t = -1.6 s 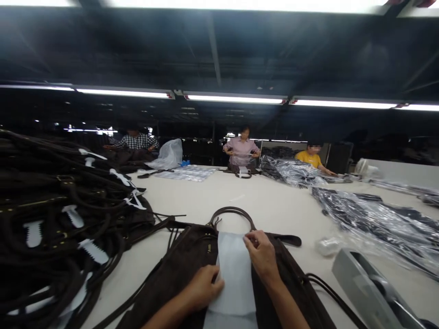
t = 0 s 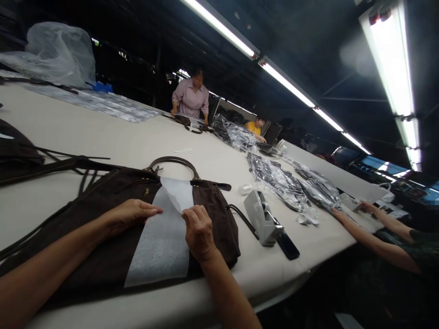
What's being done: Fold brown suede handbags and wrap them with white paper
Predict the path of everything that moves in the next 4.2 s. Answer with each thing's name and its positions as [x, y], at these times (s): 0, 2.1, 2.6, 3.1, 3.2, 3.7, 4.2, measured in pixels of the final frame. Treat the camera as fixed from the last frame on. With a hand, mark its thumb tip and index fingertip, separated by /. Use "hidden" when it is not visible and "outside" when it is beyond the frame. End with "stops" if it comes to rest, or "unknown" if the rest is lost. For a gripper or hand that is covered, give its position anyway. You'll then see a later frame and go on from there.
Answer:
white paper strip: [165, 233] hidden hidden [167, 229] [167, 228] [168, 227] [170, 225]
piece of clear tape: hidden hidden [278, 221] [268, 249] [225, 248] [183, 231] [185, 234]
right hand: [186, 214]/[180, 217] [276, 213]/[276, 222] [284, 223]/[284, 229] [272, 241]/[268, 247] [232, 239]/[228, 243] [175, 226]/[183, 224] [175, 239]/[187, 229]

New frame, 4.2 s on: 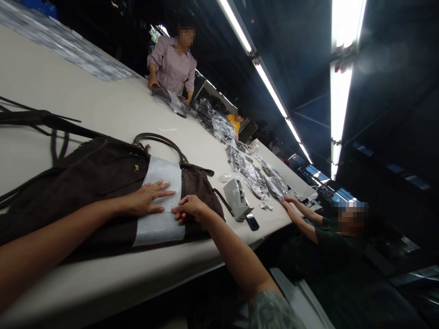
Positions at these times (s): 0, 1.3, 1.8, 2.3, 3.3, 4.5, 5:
piece of clear tape: hidden hidden [253, 209] [239, 223] [162, 213] stops
right hand: [169, 212]/[181, 204] [247, 200]/[248, 203] [256, 209]/[257, 213] [241, 215]/[238, 220] [156, 215]/[169, 212] [247, 198]/[250, 202] [256, 210]/[255, 214]

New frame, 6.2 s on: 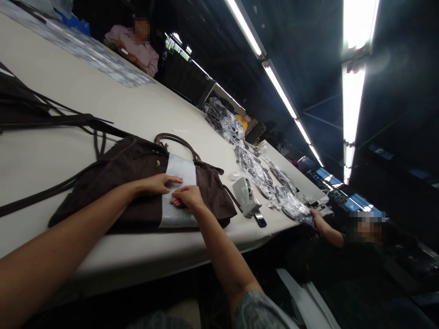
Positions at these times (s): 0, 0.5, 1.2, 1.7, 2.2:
brown suede handbag: [158, 187] [158, 187] [158, 187] [158, 187] [136, 185]
white paper strip: [180, 190] [181, 192] [176, 195] [190, 190] [182, 194]
left hand: [166, 192]/[182, 183] [166, 194]/[182, 184] [169, 191]/[179, 185] [179, 210]/[195, 190] [210, 182]/[193, 187]
right hand: [171, 195]/[174, 195] [169, 204]/[179, 204] [169, 242]/[164, 233] [243, 201]/[242, 196] [217, 194]/[215, 195]

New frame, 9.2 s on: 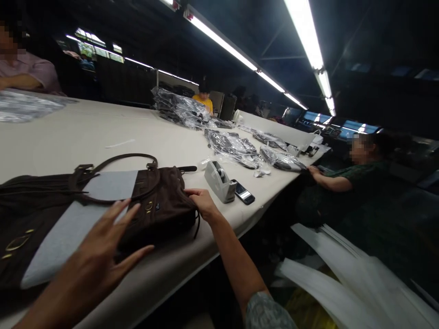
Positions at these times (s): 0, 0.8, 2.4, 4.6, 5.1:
brown suede handbag: [89, 221] [97, 216] [84, 230] hidden hidden
white paper strip: [86, 221] [86, 221] [86, 221] hidden [60, 258]
left hand: [145, 244]/[136, 204] [176, 189]/[158, 189] [185, 222]/[179, 213] unknown
right hand: [187, 198]/[180, 192] [174, 195]/[179, 191] [179, 190]/[175, 200] unknown

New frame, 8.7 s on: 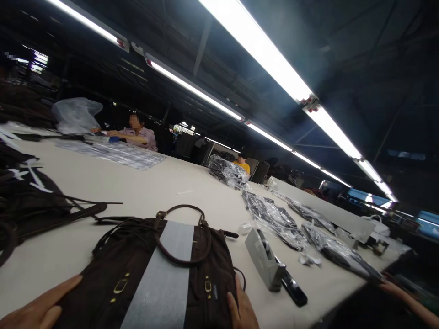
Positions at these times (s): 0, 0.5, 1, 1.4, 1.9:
brown suede handbag: [163, 274] [158, 278] [178, 226] [182, 209] [181, 193]
white paper strip: [165, 277] [162, 281] [180, 225] [182, 209] [183, 193]
right hand: [230, 290]/[231, 272] outside/[218, 297] [212, 252]/[214, 235] [192, 235]/[192, 218] [188, 205]/[188, 198]

